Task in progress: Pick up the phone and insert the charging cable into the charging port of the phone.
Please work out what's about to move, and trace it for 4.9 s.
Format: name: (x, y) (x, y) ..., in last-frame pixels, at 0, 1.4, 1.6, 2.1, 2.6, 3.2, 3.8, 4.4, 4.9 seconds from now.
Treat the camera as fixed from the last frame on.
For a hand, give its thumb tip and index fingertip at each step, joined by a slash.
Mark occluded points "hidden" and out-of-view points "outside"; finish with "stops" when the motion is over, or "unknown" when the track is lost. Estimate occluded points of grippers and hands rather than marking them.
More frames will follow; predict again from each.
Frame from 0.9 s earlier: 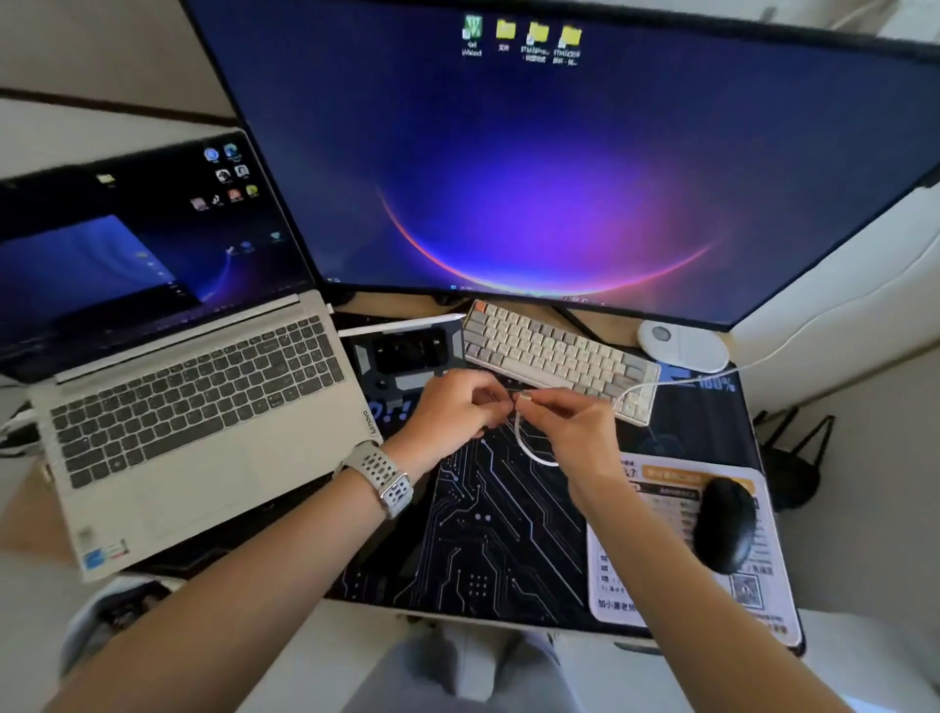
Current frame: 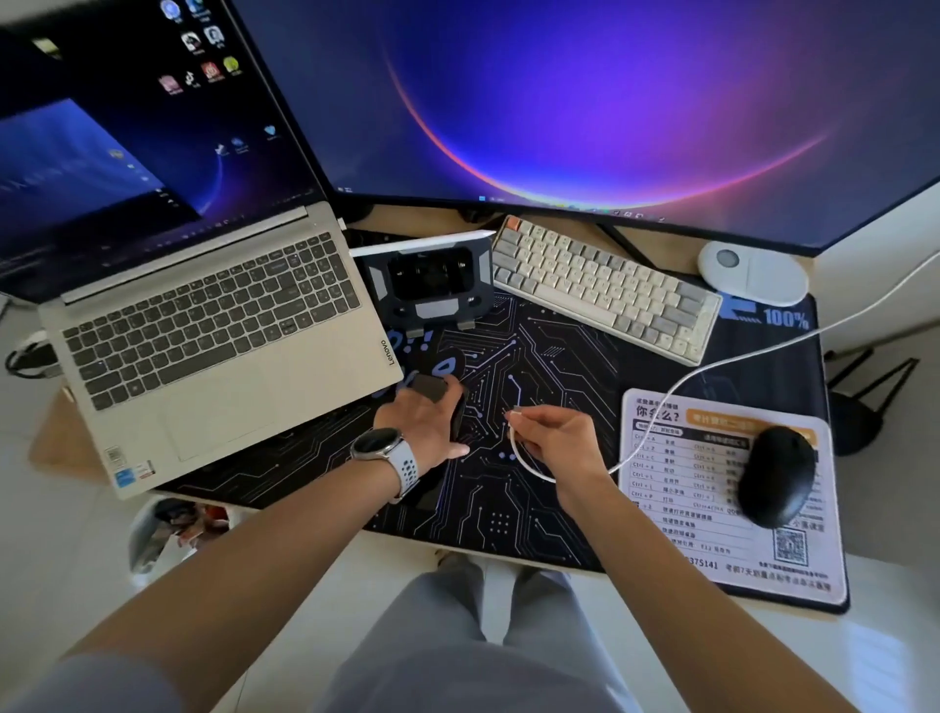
black smartphone: (425, 394) (502, 95) (508, 99) (522, 101) (506, 13) (459, 78) (445, 18) (558, 68) (568, 88)
white charging cable: (532, 469) outside outside outside outside outside outside (793, 297) (762, 293)
left hand: (470, 444)/(450, 378) (460, 98)/(506, 150) (463, 98)/(523, 143) (470, 89)/(540, 134) (454, 74)/(479, 97) (429, 80)/(467, 118) (477, 65)/(372, 2) (619, 143)/outside (610, 161)/outside
right hand: (508, 419)/(508, 416) (642, 121)/(646, 69) (624, 134)/(623, 82) (636, 120)/(622, 95) (629, 117)/(630, 96) (614, 131)/(612, 143) (595, 212)/(598, 197) (543, 286)/(556, 281) (523, 296)/(546, 246)

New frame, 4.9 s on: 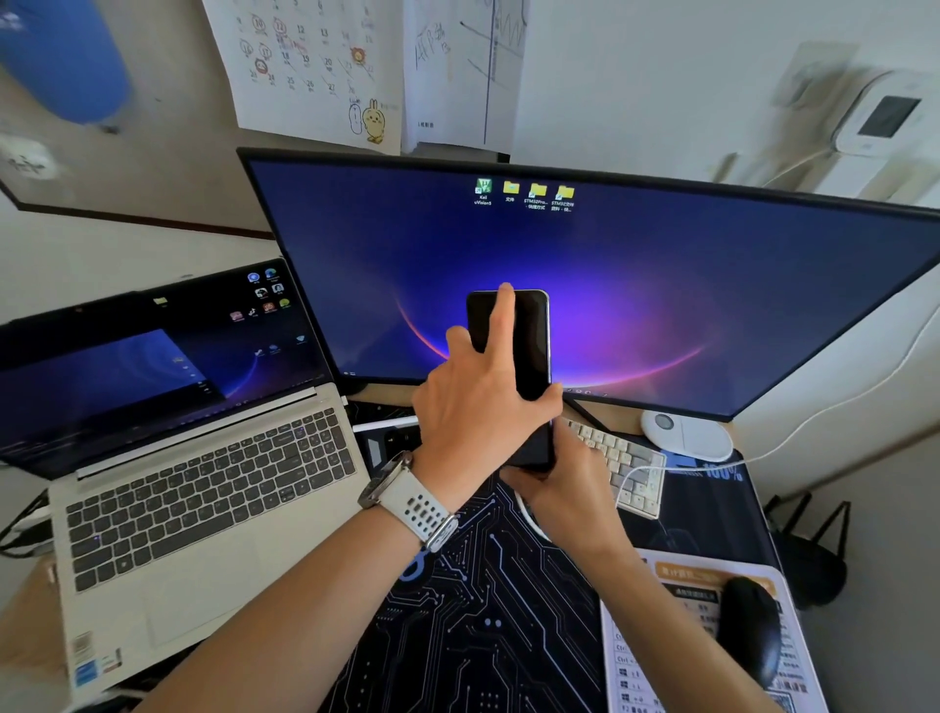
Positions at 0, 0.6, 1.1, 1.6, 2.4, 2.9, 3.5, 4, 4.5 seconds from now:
black smartphone: (524, 368) (543, 391) (540, 383) (538, 383) (534, 384) (532, 387) (532, 389) (525, 404) (533, 432)
white charging cable: (676, 469) (576, 564) (566, 560) (565, 561) (562, 563) (560, 564) (562, 568) (570, 583) (575, 599)
left hand: (556, 382)/(497, 281) (516, 369)/(481, 322) (493, 374)/(514, 342) (488, 362)/(512, 340) (483, 367)/(508, 341) (481, 367)/(506, 341) (482, 372)/(505, 347) (483, 388)/(507, 371) (502, 416)/(517, 388)
right hand: (502, 470)/(516, 431) (567, 435)/(560, 388) (582, 416)/(545, 368) (583, 417)/(548, 370) (577, 426)/(540, 374) (574, 426)/(541, 374) (572, 427)/(541, 377) (558, 436)/(553, 398) (552, 468)/(555, 424)

